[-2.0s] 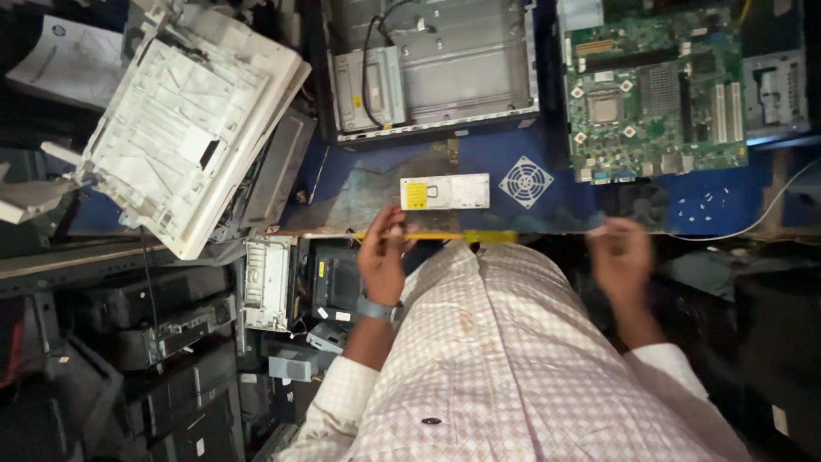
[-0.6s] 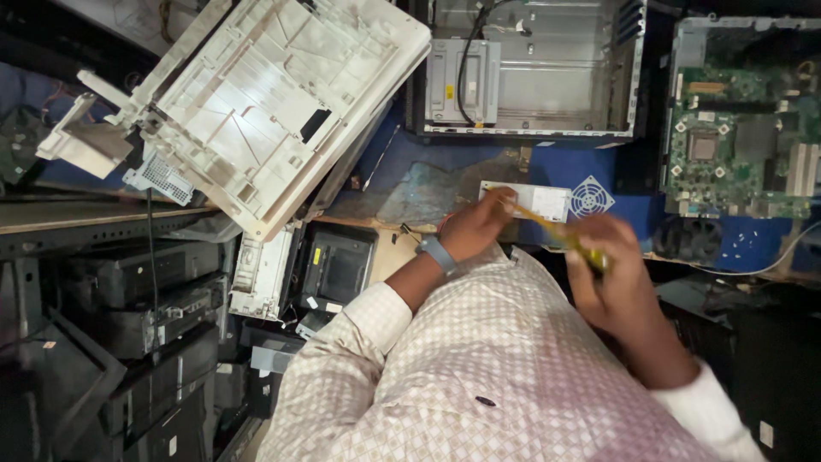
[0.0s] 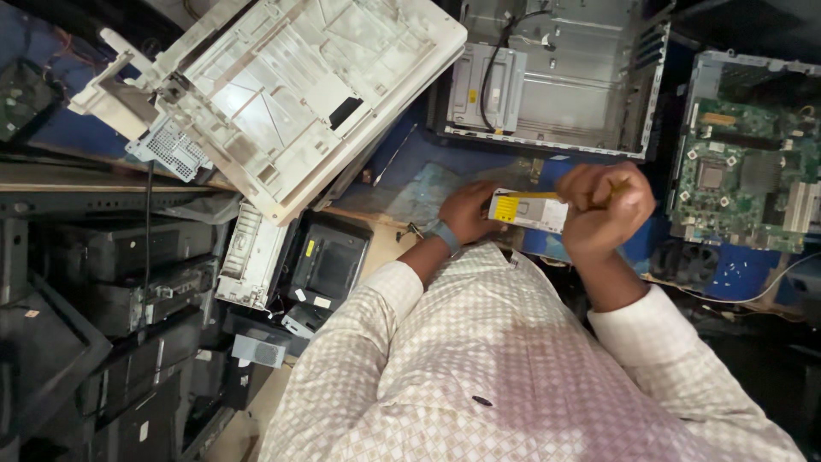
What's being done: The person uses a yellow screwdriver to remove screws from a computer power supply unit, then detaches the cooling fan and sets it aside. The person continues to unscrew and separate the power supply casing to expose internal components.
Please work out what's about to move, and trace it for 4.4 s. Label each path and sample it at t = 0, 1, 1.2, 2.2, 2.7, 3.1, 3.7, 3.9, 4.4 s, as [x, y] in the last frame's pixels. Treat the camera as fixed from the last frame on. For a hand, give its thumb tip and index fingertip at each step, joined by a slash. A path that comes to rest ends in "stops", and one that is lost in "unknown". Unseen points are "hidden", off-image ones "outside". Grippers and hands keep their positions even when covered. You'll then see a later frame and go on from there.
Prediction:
yellow screwdriver: [562, 195] [538, 193] [537, 187] [538, 188] [525, 201] [530, 214] [523, 207] [522, 205] [517, 200]
left hand: [502, 229]/[500, 183] [500, 226]/[495, 183] [501, 226]/[496, 182] [513, 198]/[522, 186] [512, 212]/[516, 185] [503, 199]/[509, 178] [497, 208]/[505, 181] [505, 209]/[513, 198] [517, 206]/[521, 192]
right hand: [637, 200]/[600, 196] [583, 225]/[559, 183] [556, 195]/[569, 166] [556, 162]/[548, 189] [560, 226]/[528, 189] [578, 249]/[535, 219] [544, 225]/[527, 226] [520, 218]/[529, 231] [533, 223]/[519, 185]

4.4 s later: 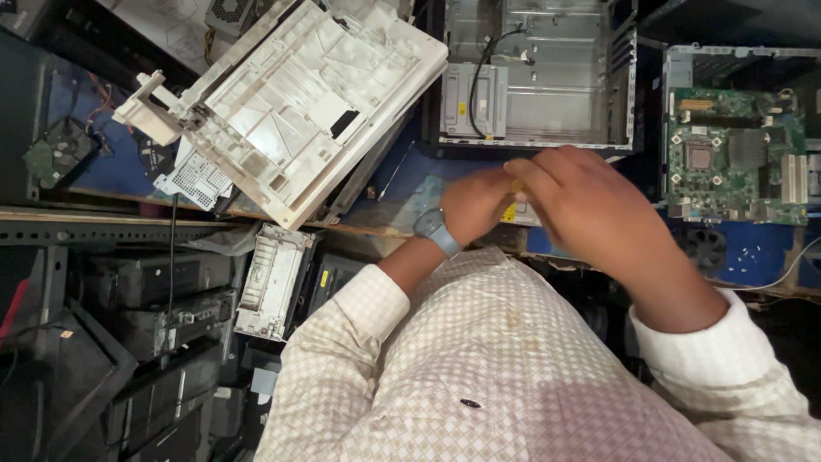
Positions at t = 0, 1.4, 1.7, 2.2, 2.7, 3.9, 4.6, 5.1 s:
yellow screwdriver: [516, 187] [529, 174] [513, 188] [518, 192] [524, 196] hidden [501, 201] [481, 196]
left hand: [518, 198]/[520, 185] [518, 194]/[516, 178] [507, 198]/[514, 187] [494, 199]/[501, 193] [507, 199]/[505, 185] [493, 202]/[497, 194] [488, 203]/[495, 186] [480, 203]/[505, 180]
right hand: [530, 198]/[513, 164] [516, 178]/[541, 155] [525, 205]/[510, 165] [523, 217]/[498, 175] [495, 182]/[514, 201] [528, 222]/[494, 181] [522, 221]/[519, 173] [507, 229]/[512, 196]

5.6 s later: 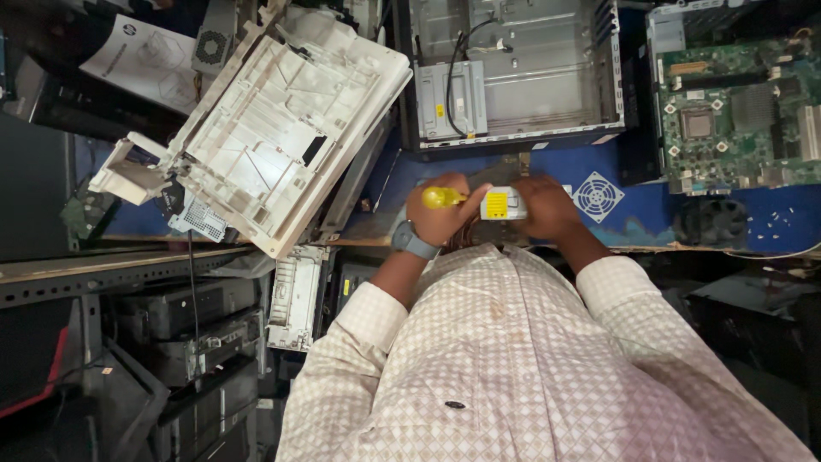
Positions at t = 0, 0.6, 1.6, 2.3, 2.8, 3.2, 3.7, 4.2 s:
yellow screwdriver: [449, 198] [384, 222] [434, 224] [424, 235] [435, 241] [429, 218] [432, 205] [421, 198]
power supply metal cover with yellow label: [516, 203] [524, 209] [532, 240] [532, 240] [532, 240] [532, 240] [532, 240] [525, 237]
left hand: [489, 189]/[459, 200] [439, 196]/[421, 212] [495, 206]/[482, 217] [443, 247]/[438, 260] [447, 255]/[441, 254] [427, 235]/[425, 221] [424, 214]/[429, 205] [490, 208]/[492, 181]
right hand: [512, 224]/[512, 187] [503, 224]/[511, 181] [681, 241]/[683, 238] [794, 222]/[797, 224] outside [773, 284]/[769, 287] [571, 271]/[567, 268] [561, 231]/[548, 234]

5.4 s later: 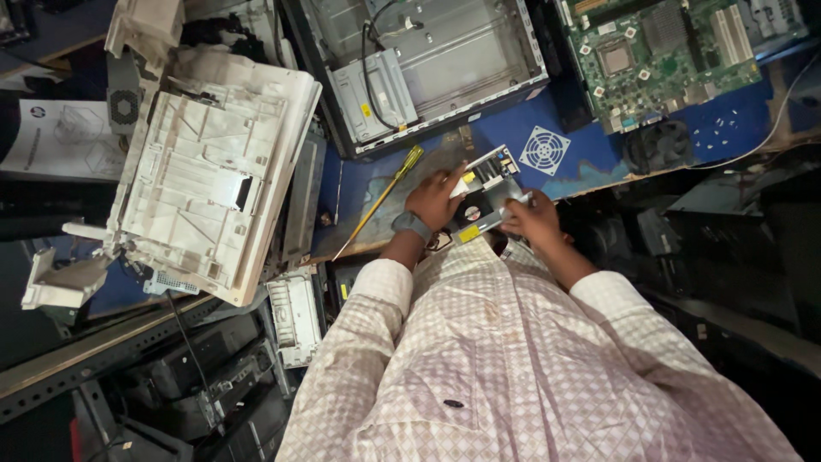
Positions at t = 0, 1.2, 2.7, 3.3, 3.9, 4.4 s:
power supply metal cover with yellow label: [496, 214] [479, 203] [458, 197] [455, 192] [452, 199] [453, 201]
power supply unit with circuit board and wires: [481, 178] [460, 178] [448, 188] [462, 211] stops
left hand: [463, 199]/[464, 163] [447, 195]/[436, 173] [441, 212]/[434, 197] [438, 258]/[427, 237] [443, 246]/[438, 247] [439, 243]/[432, 247]
right hand: [508, 203]/[518, 194] [478, 179]/[514, 172] [487, 158]/[490, 183] [489, 153]/[491, 177] [488, 169]/[486, 186] [495, 190]/[496, 192]

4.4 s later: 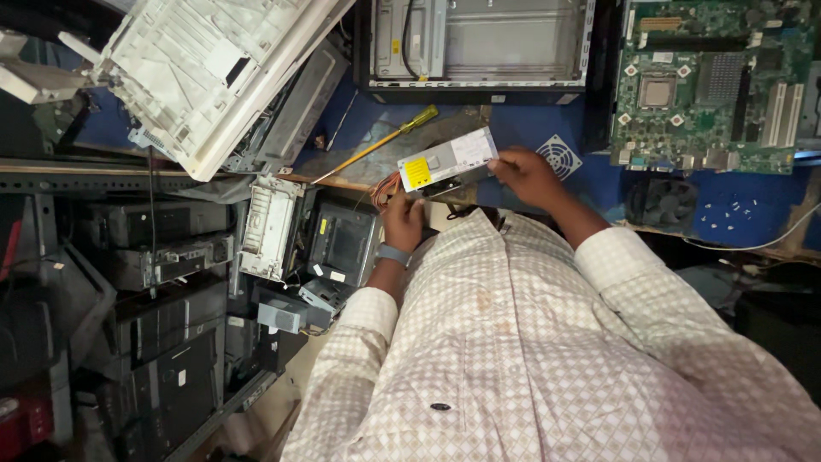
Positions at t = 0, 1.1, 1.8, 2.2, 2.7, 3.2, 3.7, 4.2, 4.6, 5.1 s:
power supply metal cover with yellow label: [448, 160] [437, 158] [426, 51] [428, 43] stops
power supply unit with circuit board and wires: [452, 186] [455, 184] [455, 149] [450, 144] [463, 151] [460, 152] [450, 148] [454, 145] stops
black cooling fan: hidden hidden [438, 156] [438, 156] [445, 156] [442, 154] [458, 164] [467, 174] [462, 174] [476, 148]
left hand: [421, 201]/[413, 202] [399, 206]/[395, 196] [414, 175]/[403, 155] [396, 173]/[394, 159] [435, 147]/[434, 141] [425, 155]/[429, 143] [423, 186]/[414, 133] [427, 185]/[416, 137] stops
right hand: [491, 164]/[493, 169] [493, 167]/[484, 165] [456, 61]/[460, 61] [459, 57]/[461, 36] [500, 140]/[517, 109] [478, 180]/[490, 154] [471, 165]/[468, 159] [482, 172]/[475, 166] [474, 178]/[472, 171] [501, 148]/[492, 145]

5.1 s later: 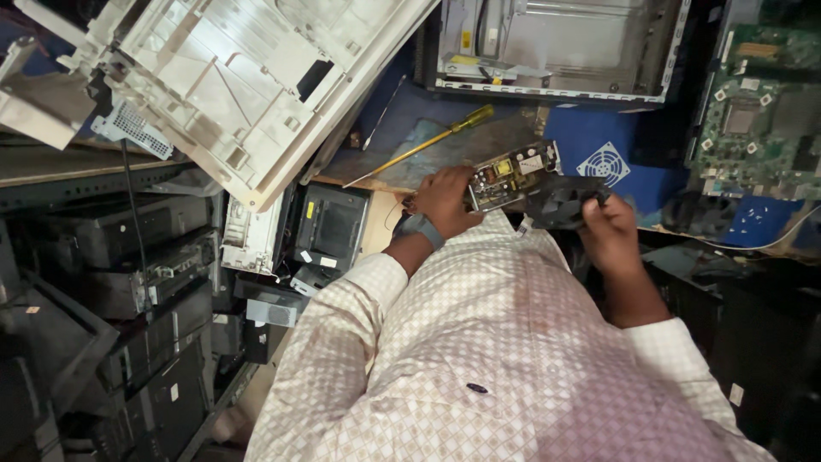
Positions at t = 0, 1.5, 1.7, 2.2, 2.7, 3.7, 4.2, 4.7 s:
yellow screwdriver: [421, 146] [421, 146] [421, 146] [421, 146] [421, 146] [450, 152] [671, 208] [659, 218]
power supply unit with circuit board and wires: [514, 176] [516, 184] [514, 183] [517, 187] [521, 185] [530, 188] stops
black cooling fan: [564, 203] [607, 154] [614, 148] stops
left hand: [478, 215]/[474, 172] [479, 219]/[465, 170] [478, 218]/[457, 175] [445, 217]/[430, 189] [446, 187]/[445, 175] [424, 168]/[424, 158] [617, 206]/[624, 190] [614, 217]/[622, 208]
right hand: [588, 203]/[571, 193] [610, 163]/[599, 167] [590, 179]/[584, 176] [543, 203]/[549, 141] [540, 205]/[568, 155] [564, 223]/[573, 200] [712, 231]/[734, 195] [698, 246]/[711, 220]

